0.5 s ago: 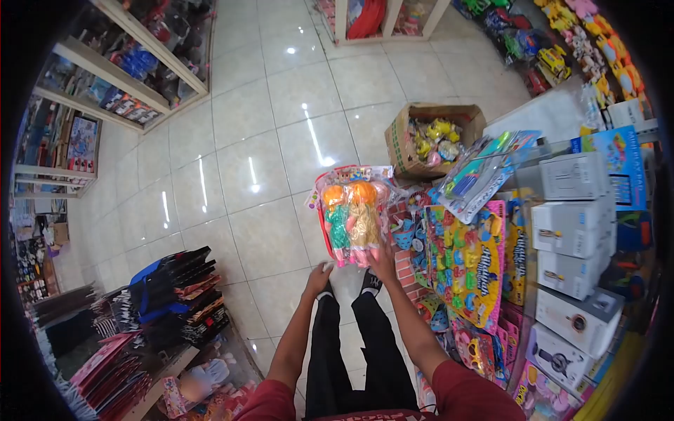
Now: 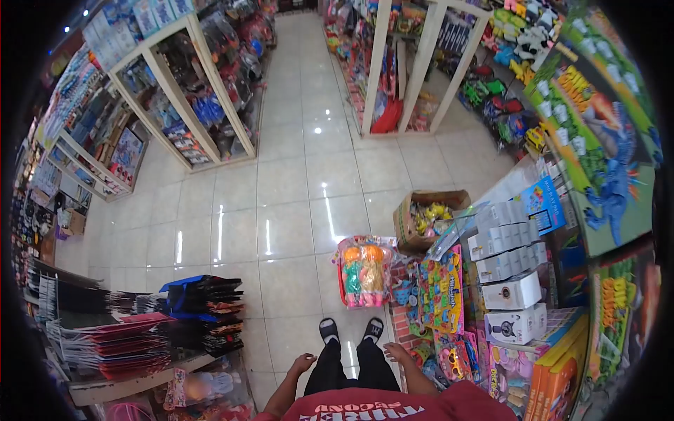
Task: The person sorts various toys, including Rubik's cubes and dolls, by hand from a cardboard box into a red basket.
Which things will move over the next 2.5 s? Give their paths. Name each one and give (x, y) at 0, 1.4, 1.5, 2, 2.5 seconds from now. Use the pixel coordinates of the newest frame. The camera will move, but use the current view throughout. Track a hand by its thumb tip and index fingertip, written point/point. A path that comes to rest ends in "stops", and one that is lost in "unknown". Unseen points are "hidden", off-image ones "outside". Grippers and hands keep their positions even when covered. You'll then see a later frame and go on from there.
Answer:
left hand: (318, 356)/(313, 356) (321, 397)/(318, 392) (320, 409)/(318, 405) outside outside
right hand: (382, 345)/(382, 346) (375, 383)/(377, 379) (377, 393)/(379, 388) (366, 415)/(369, 410) outside

